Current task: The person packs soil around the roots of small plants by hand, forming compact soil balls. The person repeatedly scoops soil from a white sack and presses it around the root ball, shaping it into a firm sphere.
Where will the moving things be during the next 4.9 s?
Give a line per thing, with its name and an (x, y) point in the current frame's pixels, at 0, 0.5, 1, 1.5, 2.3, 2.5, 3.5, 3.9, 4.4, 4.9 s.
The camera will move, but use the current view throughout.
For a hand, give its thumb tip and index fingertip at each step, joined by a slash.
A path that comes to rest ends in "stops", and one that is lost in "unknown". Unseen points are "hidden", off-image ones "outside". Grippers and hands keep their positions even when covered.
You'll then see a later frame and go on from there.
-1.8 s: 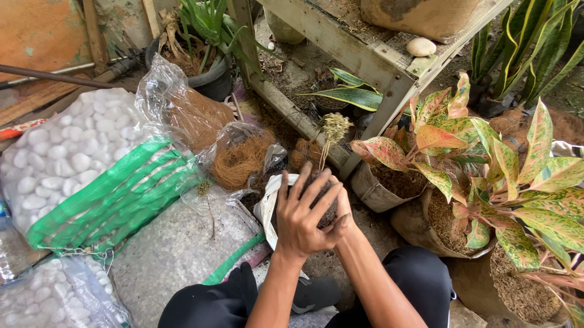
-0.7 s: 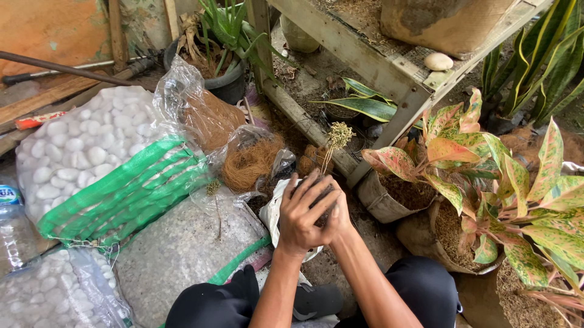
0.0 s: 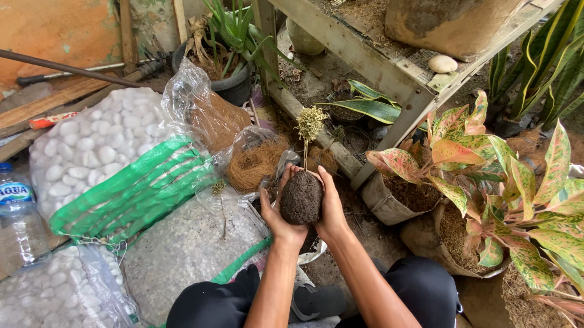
dark soil ball with small variegated plant: (301, 196) (312, 189) (315, 194) (312, 192) (282, 191) (287, 193) (314, 198) (315, 197) (323, 194) (322, 196)
left hand: (259, 185)/(290, 164) (249, 185)/(272, 165) (308, 181)/(315, 174) (312, 181)/(314, 170) (256, 180)/(275, 171) (260, 181)/(278, 174) (327, 189)/(328, 182) (326, 189)/(328, 182) (329, 182)/(333, 172) (325, 183)/(329, 173)
right hand: (323, 169)/(301, 172) (328, 177)/(306, 172) (323, 179)/(312, 180) (326, 177)/(308, 179) (323, 172)/(302, 180) (322, 173)/(306, 176) (324, 175)/(318, 184) (323, 179)/(315, 183) (335, 180)/(318, 183) (331, 175)/(318, 180)

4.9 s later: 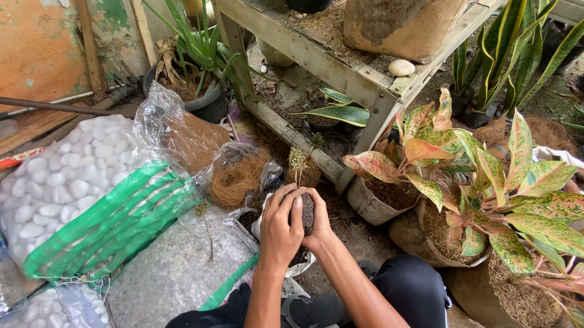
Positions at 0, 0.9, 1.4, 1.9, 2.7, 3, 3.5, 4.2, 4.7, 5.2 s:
left hand: (298, 199)/(302, 189) (302, 202)/(307, 189) (294, 197)/(294, 189) (292, 200)/(287, 178) (301, 201)/(304, 194) (303, 203)/(302, 188) (305, 208)/(308, 201) stops

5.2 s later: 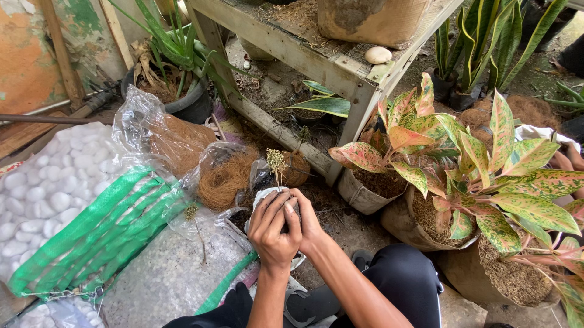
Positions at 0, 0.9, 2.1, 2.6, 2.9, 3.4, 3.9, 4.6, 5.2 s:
dark soil ball with small variegated plant: (282, 214) (286, 214) (277, 227) (275, 217) (287, 217) (292, 213) (290, 210) (293, 209) (296, 215)
left hand: (286, 203)/(292, 197) (286, 207)/(291, 194) (264, 203)/(276, 204) (281, 204)/(274, 194) (256, 205)/(273, 187) (289, 241)/(273, 225) (314, 236)/(295, 220) (281, 219)/(286, 221) (273, 217)/(278, 220)
right hand: (290, 189)/(283, 197) (292, 190)/(277, 198) (311, 183)/(298, 181) (298, 195)/(273, 208) (296, 196)/(282, 201) (303, 196)/(286, 199) (302, 193)/(288, 195) (306, 193)/(289, 195) (308, 200)/(293, 200)

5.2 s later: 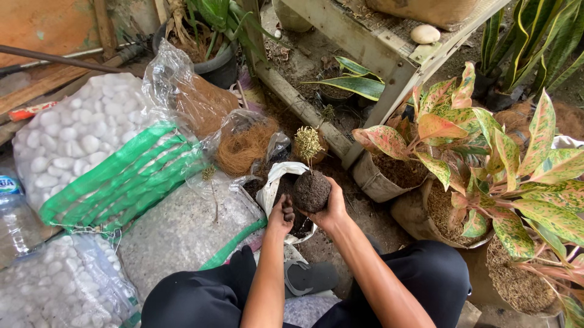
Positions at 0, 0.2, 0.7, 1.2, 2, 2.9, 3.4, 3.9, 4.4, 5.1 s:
dark soil ball with small variegated plant: (310, 190) (309, 192) (312, 193) (311, 193) (300, 201) (297, 195) (301, 194) (300, 189) (299, 186) (302, 190)
left hand: (283, 193)/(288, 196) (286, 194)/(289, 199) (288, 192)/(297, 192) (280, 192)/(291, 192) (279, 183)/(294, 179) (263, 153)/(273, 148) (304, 163)/(277, 148) (303, 165)/(302, 178) (307, 164)/(301, 168) (306, 164)/(311, 169)
right hand: (324, 177)/(308, 176) (323, 180)/(307, 179) (324, 181)/(307, 179) (324, 182)/(306, 179) (319, 190)/(307, 191) (313, 188)/(294, 183) (314, 183)/(295, 181) (314, 179)/(294, 179) (315, 178)/(291, 180) (319, 177)/(303, 177)

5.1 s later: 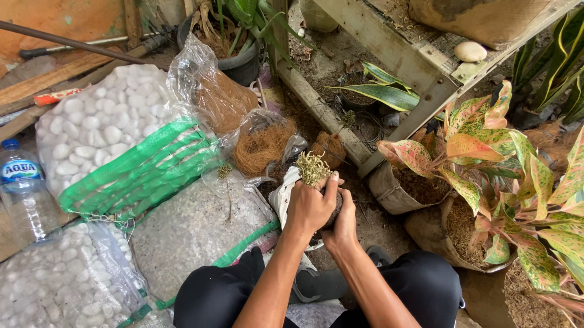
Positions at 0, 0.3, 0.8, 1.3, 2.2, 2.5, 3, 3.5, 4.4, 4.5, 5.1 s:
left hand: (334, 176)/(337, 180) (345, 177)/(336, 170) (348, 184)/(320, 209) (353, 188)/(324, 207) (294, 154)/(310, 152) (308, 159)/(315, 160) (305, 161)/(311, 157) (291, 155)/(298, 158) (296, 163)/(309, 148) (293, 171)/(306, 144) (345, 179)/(349, 181)

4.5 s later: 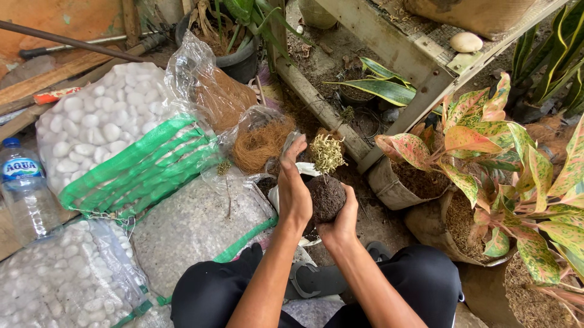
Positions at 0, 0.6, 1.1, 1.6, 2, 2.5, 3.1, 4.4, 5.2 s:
left hand: (286, 166)/(301, 139) (339, 173)/(344, 175) (337, 174)/(345, 167) (342, 176)/(345, 164) (340, 179)/(348, 169) (353, 179)/(347, 159) (340, 175)/(346, 169) (348, 178)/(320, 164) (313, 156)/(332, 170)
right hand: (343, 184)/(326, 181) (349, 186)/(331, 182) (351, 180)/(337, 178) (353, 179)/(341, 179) (351, 183)/(339, 181) (354, 182)/(333, 181) (344, 180)/(324, 177) (342, 176)/(318, 177) (339, 179)/(322, 178)

